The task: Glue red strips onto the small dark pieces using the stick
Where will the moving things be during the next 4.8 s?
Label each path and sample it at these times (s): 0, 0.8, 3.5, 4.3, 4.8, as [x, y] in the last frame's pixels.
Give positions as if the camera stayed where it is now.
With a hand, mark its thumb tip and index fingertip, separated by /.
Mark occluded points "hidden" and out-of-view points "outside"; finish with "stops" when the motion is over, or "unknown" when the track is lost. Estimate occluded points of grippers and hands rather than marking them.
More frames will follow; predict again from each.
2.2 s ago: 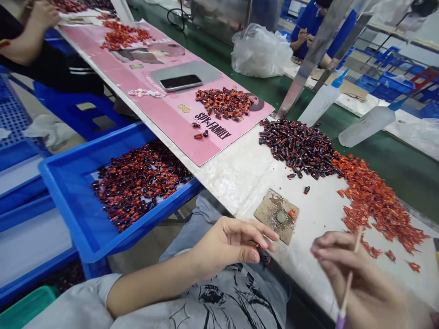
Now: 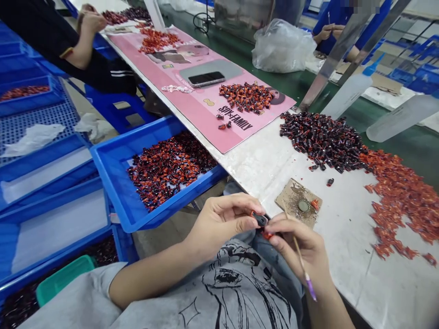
wooden stick with purple band: [300, 258] [307, 228] [289, 217] [289, 245] [282, 251]
small dark plastic piece: [260, 219] [273, 205] [268, 212] [268, 235] [265, 250]
small red plastic piece: [268, 234] [288, 206] [278, 215] [277, 238] [269, 255]
left hand: [265, 225]/[259, 212] [278, 204]/[273, 199] [279, 221]/[265, 219] [260, 235]/[261, 244] [269, 261]/[242, 259]
right hand: [267, 234]/[263, 235] [282, 211]/[290, 204] [281, 226]/[265, 216] [275, 253]/[262, 234] [265, 258]/[259, 255]

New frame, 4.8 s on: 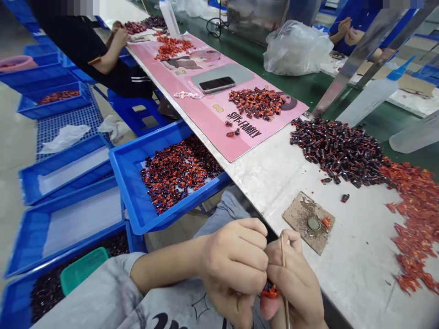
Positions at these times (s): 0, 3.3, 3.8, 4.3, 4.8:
wooden stick with purple band: [285, 291] hidden hidden [343, 232] outside
small dark plastic piece: [266, 287] hidden hidden [324, 262] outside
small red plastic piece: [271, 293] hidden hidden [330, 259] outside

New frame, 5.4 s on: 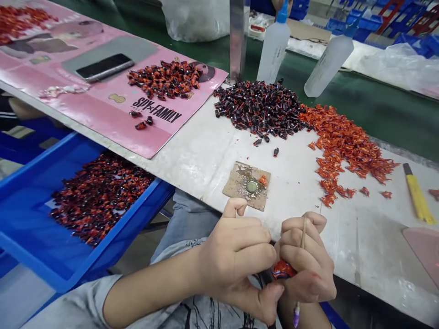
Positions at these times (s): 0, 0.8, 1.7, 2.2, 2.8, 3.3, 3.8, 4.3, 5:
wooden stick with purple band: [300, 265] [256, 247] [257, 238] [249, 237] [242, 244] [281, 218] [285, 201] [289, 201] [296, 212]
small dark plastic piece: [272, 272] [243, 230] [228, 217] [222, 212] [217, 207] [214, 204] [214, 207] [210, 215] [216, 217]
small red plastic piece: [283, 270] [246, 232] [232, 218] [225, 212] [222, 207] [219, 204] [219, 207] [214, 214] hidden
left hand: [272, 266]/[262, 271] [240, 233]/[241, 227] [231, 209]/[237, 195] [222, 216]/[231, 202] [219, 212]/[232, 215] [224, 210]/[229, 201] [222, 207]/[226, 207] [216, 211]/[222, 211] [215, 227]/[222, 224]
right hand: [313, 273]/[281, 267] [244, 238]/[236, 228] [239, 214]/[236, 201] [233, 212]/[223, 204] [230, 215]/[215, 209] [273, 191]/[269, 185] [259, 186]/[257, 189] [263, 185]/[262, 188] [271, 189]/[269, 191]

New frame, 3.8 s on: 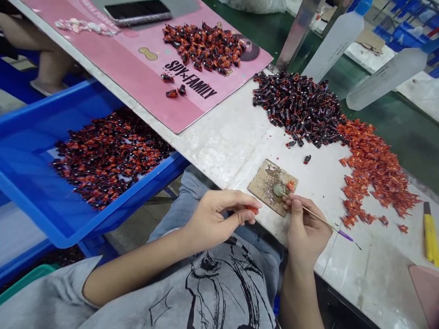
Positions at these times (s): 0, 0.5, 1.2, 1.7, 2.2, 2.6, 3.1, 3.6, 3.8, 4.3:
wooden stick with purple band: [322, 220] [327, 222] [342, 239] [334, 290] [333, 291] [331, 292] [304, 268] [293, 270] [291, 259] [266, 227]
small dark plastic piece: [248, 209] [252, 221] [261, 226] [262, 234] [261, 237] [260, 233] [261, 234] [260, 250] [255, 250] [222, 214]
small red plastic piece: [254, 210] [257, 221] hidden hidden [259, 242] [256, 239] [256, 239] [268, 257] [253, 256] [229, 216]
left hand: [258, 212]/[262, 213] [258, 218]/[268, 221] [257, 236]/[272, 238] [260, 249]/[276, 246] [257, 250]/[272, 248] [254, 245]/[265, 244] [259, 247]/[261, 223] [265, 264]/[265, 239] [260, 266]/[267, 245] [230, 221]/[233, 219]
right hand: [294, 196]/[287, 198] [301, 197]/[294, 199] [314, 206]/[309, 206] [295, 272]/[283, 250] unknown

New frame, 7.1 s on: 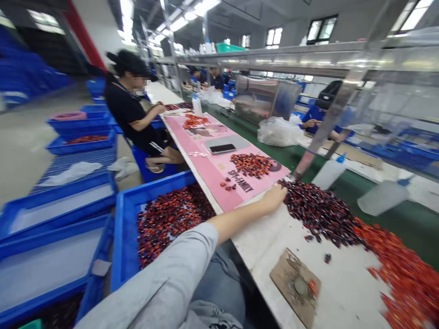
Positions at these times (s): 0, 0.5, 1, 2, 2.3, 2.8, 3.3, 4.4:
wooden stick with purple band: hidden hidden hidden outside outside outside outside [320, 326]
small dark plastic piece: hidden hidden [266, 248] [269, 283] [271, 291] [270, 291] [268, 294] [268, 303]
left hand: [287, 201]/[286, 195] [265, 205]/[269, 205] [264, 250]/[271, 244] [273, 284]/[273, 277] [277, 293]/[271, 285] [274, 292]/[270, 284] [273, 297]/[268, 286] [274, 307]/[270, 294]

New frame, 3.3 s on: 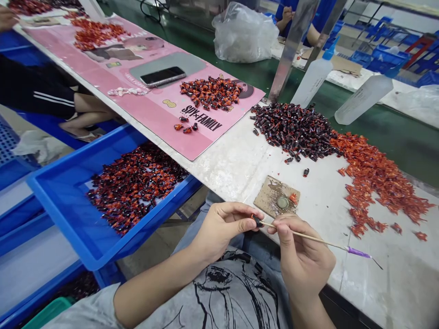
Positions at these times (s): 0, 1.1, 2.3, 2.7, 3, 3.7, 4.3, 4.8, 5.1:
wooden stick with purple band: [322, 241] [317, 234] hidden hidden hidden [327, 258] [297, 252] [315, 270] [288, 274]
small dark plastic piece: [257, 221] [258, 228] [193, 169] [224, 178] [228, 191] [254, 267] [235, 267] [266, 240] [261, 236]
small red plastic piece: hidden hidden hidden hidden hidden [307, 222] [276, 214] [295, 225] [270, 228]
left hand: [263, 223]/[256, 213] [264, 231]/[259, 220] [201, 173]/[200, 168] [224, 176]/[231, 175] [227, 186]/[231, 185] [239, 259]/[249, 248] unknown

